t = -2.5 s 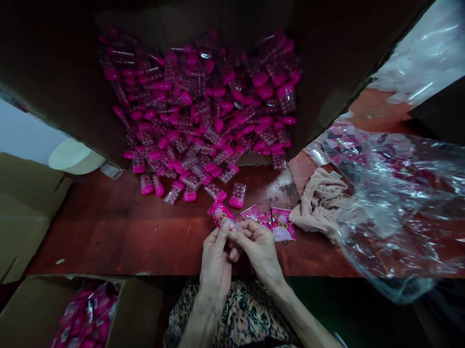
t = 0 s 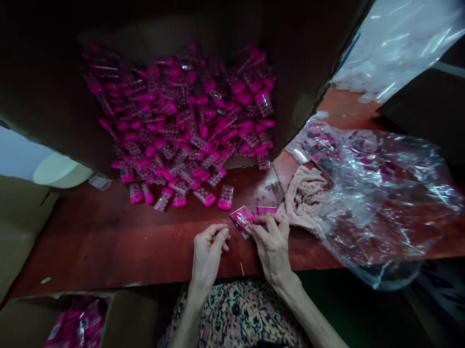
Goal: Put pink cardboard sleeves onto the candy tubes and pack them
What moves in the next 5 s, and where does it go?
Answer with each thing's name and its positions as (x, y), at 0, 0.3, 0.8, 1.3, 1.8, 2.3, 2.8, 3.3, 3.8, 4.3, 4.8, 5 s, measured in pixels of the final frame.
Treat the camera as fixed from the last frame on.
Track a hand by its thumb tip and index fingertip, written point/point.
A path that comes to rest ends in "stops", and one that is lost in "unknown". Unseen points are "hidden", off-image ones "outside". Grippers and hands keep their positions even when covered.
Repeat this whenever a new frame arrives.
pink printed sleeve: (243, 219) (225, 231) (215, 239) (203, 232) (192, 231) (190, 229) (187, 229) (191, 229) (194, 221) (196, 220) stops
clear candy tube with pink cap: (226, 198) (226, 198) (226, 198) (226, 198) (225, 203) (219, 224) (213, 235) (216, 238) (218, 236) (221, 235) stops
left hand: (228, 228)/(231, 229) (229, 225)/(232, 226) (221, 231)/(218, 232) (201, 224)/(200, 225) (188, 224)/(185, 224) (186, 223)/(185, 223) (185, 221)/(185, 223) (193, 222)/(192, 222) (203, 223)/(200, 219) (207, 224)/(203, 220) (210, 225)/(211, 221) (211, 222)/(213, 220)
right hand: (252, 225)/(246, 231) (240, 239)/(235, 235) (226, 238)/(227, 254) (226, 217)/(216, 212) (232, 203)/(228, 198) (216, 229)/(222, 223) (213, 239)/(214, 233) (217, 241)/(216, 237) (217, 241)/(221, 234) (219, 238)/(221, 230) (216, 242)/(224, 227) (217, 240)/(222, 225)

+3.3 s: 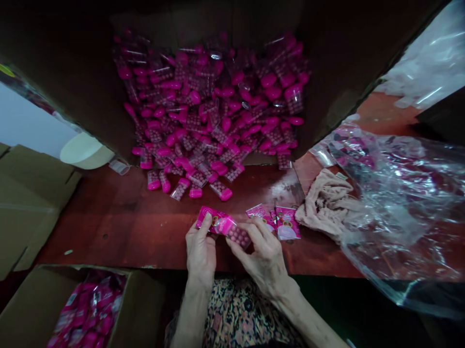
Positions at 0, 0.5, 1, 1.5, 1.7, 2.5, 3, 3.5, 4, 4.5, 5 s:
pink printed sleeve: (211, 220) (215, 212) (217, 212) (220, 212) (220, 210) (216, 209) (222, 208) (218, 211) stops
left hand: (213, 213)/(212, 213) (224, 215)/(220, 211) (228, 217)/(223, 213) (232, 218)/(231, 214) (232, 215)/(234, 213) (230, 214)/(236, 212) (235, 216)/(242, 216) (234, 219)/(239, 220) (223, 221)/(233, 221) (228, 223)/(235, 218) (230, 226)/(237, 221)
right hand: (236, 234)/(236, 231) (236, 235)/(242, 228) (238, 232)/(241, 224) (235, 236)/(243, 222) (236, 234)/(241, 220) (235, 232)/(241, 217) (240, 229)/(242, 227) (233, 230)/(236, 229) (232, 233)/(233, 233) stops

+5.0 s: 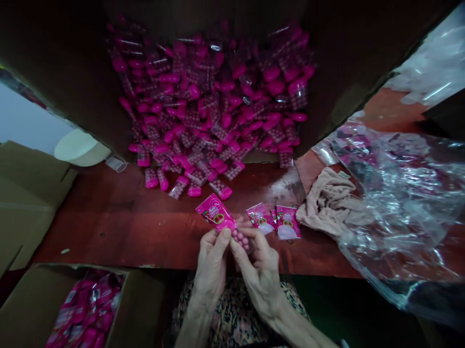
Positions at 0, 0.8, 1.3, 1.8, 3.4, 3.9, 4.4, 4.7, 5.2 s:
pink printed sleeve: (215, 213) (213, 206) (231, 200) (222, 197) (248, 196) (218, 208) hidden hidden hidden
clear candy tube with pink cap: (235, 235) (232, 229) (245, 224) (236, 221) (253, 212) (223, 221) hidden hidden hidden
left hand: (230, 226)/(237, 222) (221, 216)/(237, 216) (236, 212)/(249, 214) (227, 210)/(232, 214) (255, 209)/(260, 221) (216, 218)/(226, 220) (106, 233)/(135, 224) (218, 211)/(226, 216) (252, 208)/(247, 209)
right hand: (233, 239)/(233, 233) (230, 234)/(228, 246) (239, 228)/(238, 240) (235, 229)/(238, 203) (246, 219)/(247, 248) (236, 234)/(235, 244) (264, 217)/(260, 221) (271, 219)/(262, 219) (259, 221)/(261, 212)

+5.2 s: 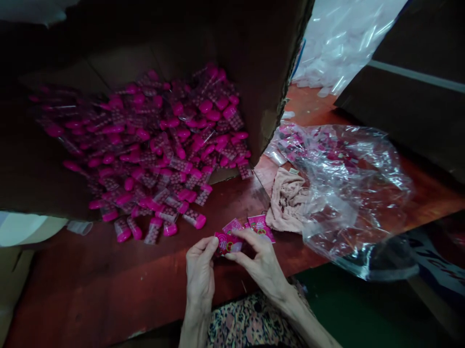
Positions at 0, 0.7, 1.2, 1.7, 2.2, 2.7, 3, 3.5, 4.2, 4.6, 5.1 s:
pink printed sleeve: (228, 245) (215, 249) (204, 250) (173, 251) (168, 251) (178, 241) (183, 239) (189, 237) (192, 232) (191, 229) (197, 224)
clear candy tube with pink cap: (195, 218) (195, 218) (195, 218) (196, 231) (194, 250) (206, 244) (209, 242) (208, 244) (212, 243) (209, 242) (214, 239)
left hand: (220, 238)/(218, 238) (200, 243)/(209, 236) (204, 245)/(204, 244) (171, 245)/(168, 244) (164, 246)/(162, 238) (172, 238)/(173, 234) (178, 234)/(181, 232) (186, 232)/(188, 233) (196, 235)/(201, 231) (191, 233)/(205, 227) (206, 233)/(212, 228)
right hand: (230, 248)/(230, 237) (221, 243)/(216, 248) (213, 243)/(209, 249) (205, 242)/(193, 233) (212, 250)/(194, 239) (211, 253)/(210, 251) (209, 250)/(210, 256) (208, 245)/(215, 263) (210, 246)/(212, 256) (207, 244)/(207, 250) (210, 243)/(210, 250)

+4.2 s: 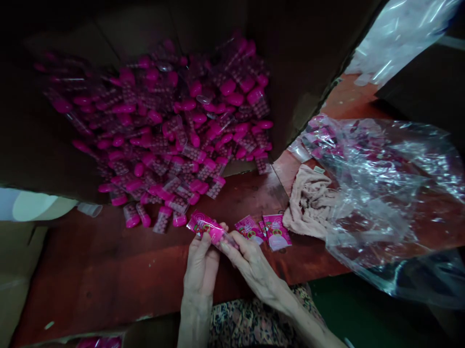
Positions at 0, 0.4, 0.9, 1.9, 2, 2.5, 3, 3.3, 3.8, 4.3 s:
pink printed sleeve: (203, 226) (203, 223) (210, 219) (206, 222) (203, 225) (202, 225) (202, 226) (205, 227) (200, 228) (201, 230)
clear candy tube with pink cap: (224, 239) (220, 237) (226, 234) (222, 236) (218, 239) (216, 241) (216, 240) (219, 242) (215, 244) (214, 245)
left hand: (210, 231)/(214, 227) (204, 228)/(218, 223) (220, 230)/(226, 224) (212, 231)/(226, 226) (208, 229)/(219, 224) (204, 229)/(214, 227) (206, 233)/(213, 225) (210, 235)/(221, 233) (208, 231)/(213, 225) (200, 235)/(216, 231)
right hand: (223, 243)/(224, 253) (220, 241)/(218, 246) (223, 240)/(222, 247) (225, 238)/(219, 253) (223, 240)/(217, 258) (220, 246)/(214, 260) (220, 243)/(213, 263) (221, 248)/(215, 258) (221, 248)/(212, 260) (213, 251)/(211, 269)

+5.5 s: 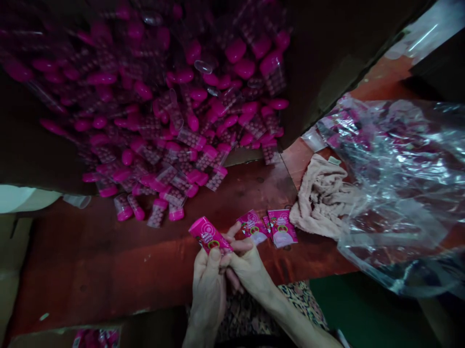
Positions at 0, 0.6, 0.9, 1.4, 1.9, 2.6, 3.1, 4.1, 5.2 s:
pink printed sleeve: (209, 237) (126, 264) hidden hidden hidden hidden hidden hidden hidden
clear candy tube with pink cap: (219, 247) (141, 264) hidden hidden hidden hidden hidden hidden hidden
pink printed sleeve: (254, 226) (254, 226) (251, 224) (234, 246) (228, 247) (207, 238) (191, 224) (197, 231) (197, 222)
clear candy tube with pink cap: (217, 178) (217, 178) (217, 178) (217, 178) (217, 178) (217, 178) (221, 184) (232, 202) (224, 226)
left hand: (220, 242)/(231, 244) (147, 263)/(146, 254) unknown
right hand: (215, 252)/(226, 274) (239, 242)/(236, 240) (256, 232)/(251, 226) (245, 250)/(235, 242) (232, 241)/(233, 258) (213, 225)/(206, 228) (206, 208)/(208, 196) (206, 224)/(210, 229) (229, 232)/(227, 221)

